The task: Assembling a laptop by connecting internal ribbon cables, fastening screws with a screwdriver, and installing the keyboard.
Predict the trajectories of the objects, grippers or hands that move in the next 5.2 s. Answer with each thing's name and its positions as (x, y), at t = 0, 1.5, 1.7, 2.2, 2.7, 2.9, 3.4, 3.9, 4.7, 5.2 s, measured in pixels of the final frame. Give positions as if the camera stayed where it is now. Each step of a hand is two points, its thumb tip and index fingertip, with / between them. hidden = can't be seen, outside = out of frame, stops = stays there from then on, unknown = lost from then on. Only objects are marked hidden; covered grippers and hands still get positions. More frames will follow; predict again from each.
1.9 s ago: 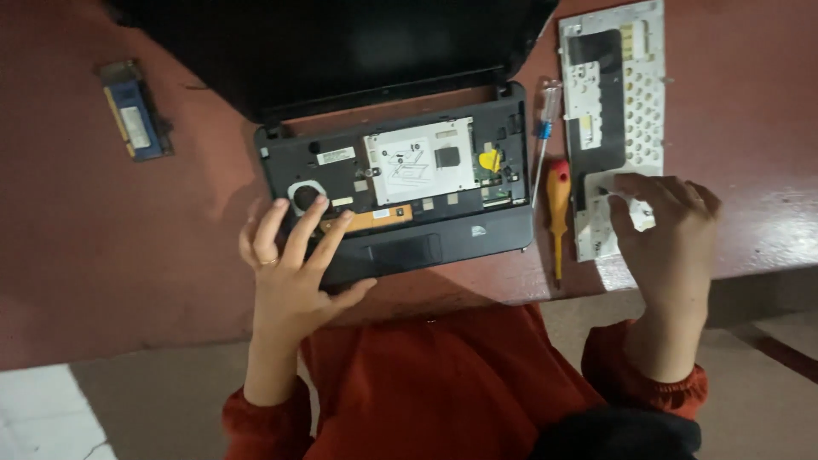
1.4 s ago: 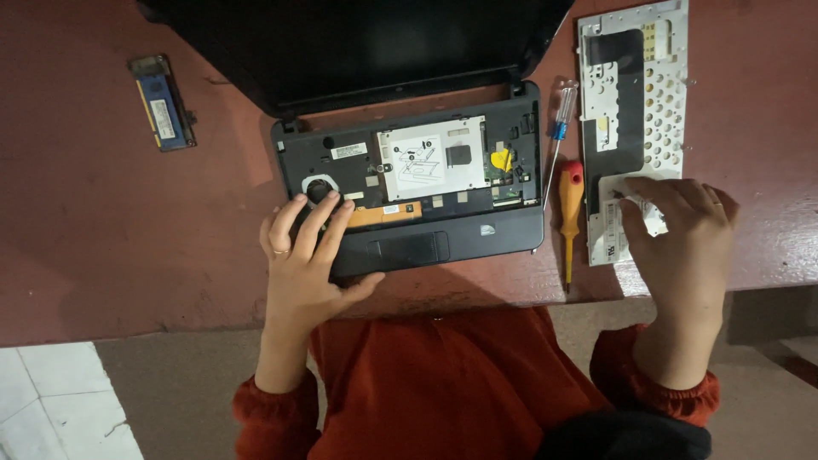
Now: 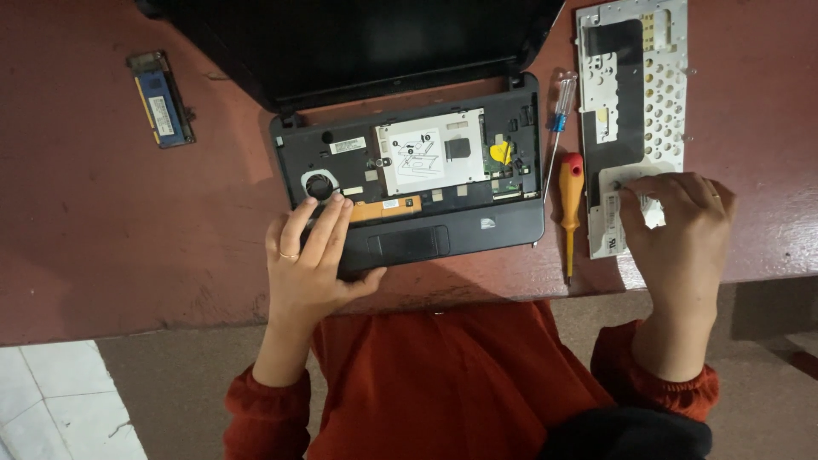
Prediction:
left hand: (387, 265)/(347, 202) (374, 262)/(339, 201) (376, 262)/(340, 200) (376, 262)/(342, 201) (376, 262)/(342, 201) (376, 262)/(341, 201) (377, 257)/(324, 192) (375, 258)/(320, 191) (374, 261)/(323, 193) (374, 255)/(314, 193)
right hand: (627, 185)/(631, 184) (366, 149)/(356, 151) (376, 157)/(359, 156) (382, 169)/(357, 158) (384, 169)/(354, 154) (389, 170)/(361, 153) (371, 192)/(343, 186) (385, 178)/(383, 172) (332, 194)/(338, 198) (338, 215)/(338, 202)

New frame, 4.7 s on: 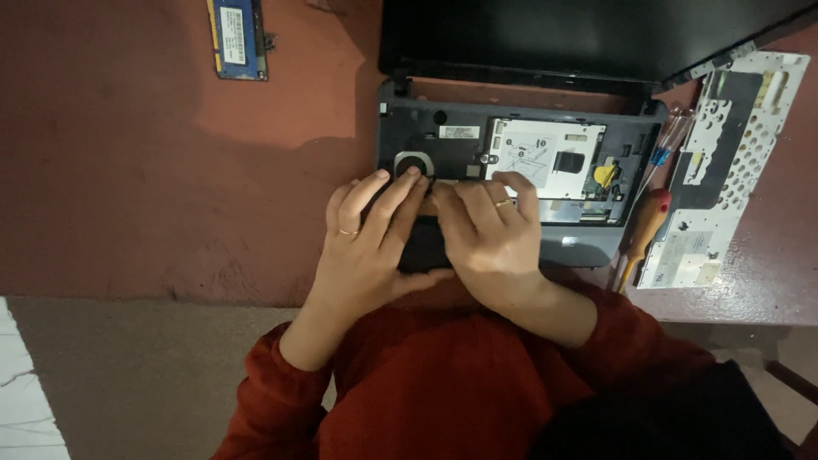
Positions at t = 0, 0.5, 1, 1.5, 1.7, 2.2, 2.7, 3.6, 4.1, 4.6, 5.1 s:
left hand: (448, 263)/(427, 185) (454, 259)/(427, 185) (455, 261)/(427, 187) (446, 264)/(427, 188) (453, 264)/(429, 188) (455, 274)/(433, 192) (466, 275)/(443, 195) (463, 297)/(427, 200) (469, 312)/(478, 299) (411, 287)/(423, 288) (389, 269)/(400, 275)
right hand: (439, 188)/(441, 192) (443, 214)/(442, 199) (440, 208)/(438, 203) (440, 216)/(436, 200) (446, 231)/(440, 200) (506, 227)/(500, 190) (764, 244)/(757, 231) (691, 237)/(686, 239) (480, 315)/(489, 311) (412, 296)/(409, 296) (374, 270)/(371, 275)

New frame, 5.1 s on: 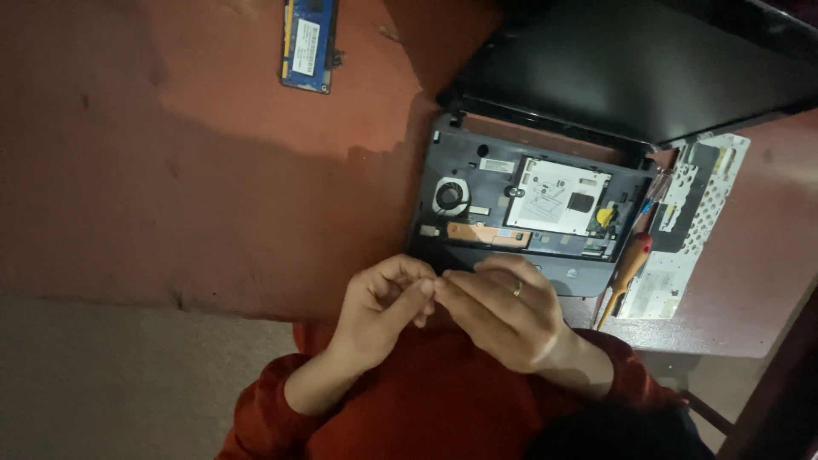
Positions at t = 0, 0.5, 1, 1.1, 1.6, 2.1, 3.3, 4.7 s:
left hand: (428, 284)/(438, 291) (420, 274)/(426, 272) (420, 271)/(426, 274) (420, 272)/(426, 274) (416, 266)/(421, 268) (449, 286)/(448, 298) (424, 242)/(420, 257) (424, 251)/(417, 257)
right hand: (444, 282)/(438, 287) (472, 168)/(468, 163) (454, 159)/(460, 160) (459, 179)/(454, 165) (477, 212)/(482, 165) (469, 309)/(463, 302) (424, 222)/(427, 230) (437, 227)/(434, 227)

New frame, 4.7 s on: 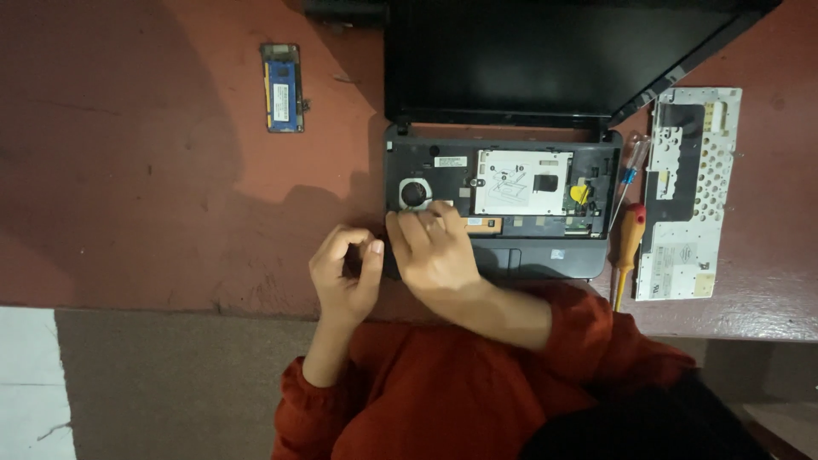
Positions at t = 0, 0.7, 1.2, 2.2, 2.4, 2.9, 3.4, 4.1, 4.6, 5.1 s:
yellow screwdriver with red cap: (628, 250) (625, 254) (762, 227) (658, 207) (629, 240) (670, 234) (659, 213) (657, 188) (685, 178) (658, 200)
left hand: (377, 239)/(377, 247) (481, 228)/(445, 190) (572, 275)/(597, 181) (569, 281)/(579, 169) (573, 281)/(589, 166) (576, 280)/(585, 167) (573, 278)/(584, 167) (651, 191)/(662, 181) (666, 197)/(715, 154) (655, 200)/(663, 201)
right hand: (394, 221)/(392, 221) (624, 246)/(653, 209) (760, 222)/outside (651, 203)/(703, 204) (633, 269)/(682, 226) (657, 237)/(734, 251) (649, 216)/(706, 212) (626, 177)/(690, 174) (666, 166)/(713, 161) (721, 212)/(679, 195)

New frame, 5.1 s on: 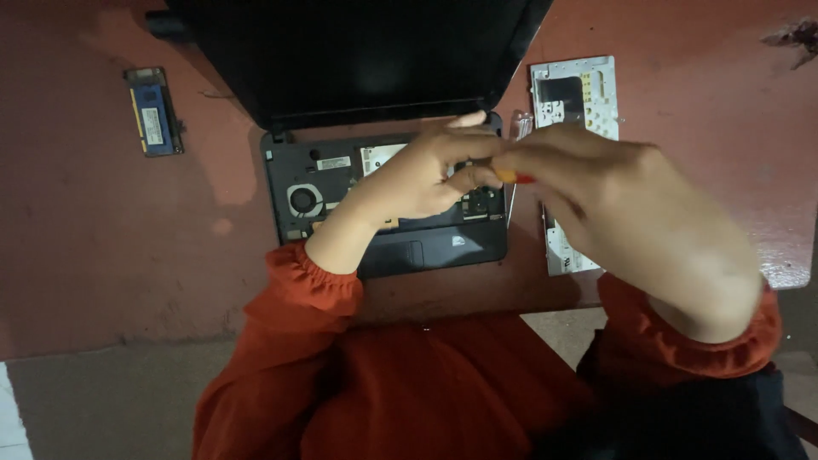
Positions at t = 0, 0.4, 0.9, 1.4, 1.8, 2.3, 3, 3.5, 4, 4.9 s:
yellow screwdriver with red cap: (507, 174) (498, 164) (504, 164) (493, 166) (506, 155) (576, 193) (568, 195) (533, 154) (538, 163) (534, 163)
left hand: (500, 174)/(513, 174) (507, 198)/(516, 130) (493, 169)/(516, 164) (510, 192)/(503, 164) (496, 167)/(505, 154) (466, 213)/(483, 170) (467, 214)/(484, 175) (504, 218)/(515, 158) (523, 177)/(559, 134) (536, 176)/(542, 167)
right hand: (542, 177)/(499, 166) (509, 114)/(563, 190) (532, 172)/(494, 149) (494, 138)/(563, 190) (477, 168)/(508, 142) (589, 174)/(611, 181) (584, 175)/(601, 180) (492, 157)/(539, 143) (552, 163)/(557, 137) (515, 186)/(596, 146)

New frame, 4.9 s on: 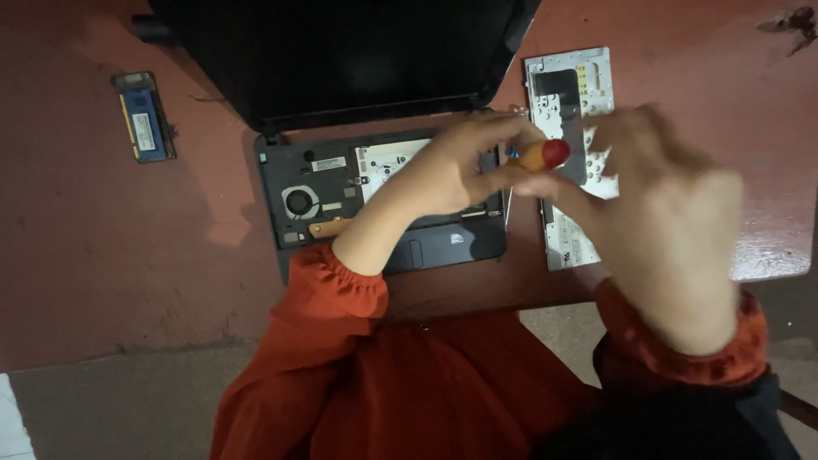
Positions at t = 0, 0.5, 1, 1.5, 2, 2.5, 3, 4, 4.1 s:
yellow screwdriver with red cap: (534, 158) (528, 171) (527, 173) (554, 164) (539, 174) (539, 213) (533, 213) (497, 201) hidden
left hand: (536, 171)/(541, 163) (546, 186)/(532, 163) (539, 192)/(570, 130) (536, 172)/(549, 155) (493, 168)/(514, 136) (464, 267)/(458, 177) (463, 264)/(456, 190) (491, 209)/(507, 189) (488, 213)/(514, 197)
right hand: (515, 183)/(597, 140) (523, 135)/(573, 174) (538, 174)/(540, 159) (493, 155)/(593, 192) (520, 169)/(542, 164) (528, 202)/(565, 201) (515, 205)/(555, 207) (476, 225)/(518, 171) (507, 236)/(484, 214)

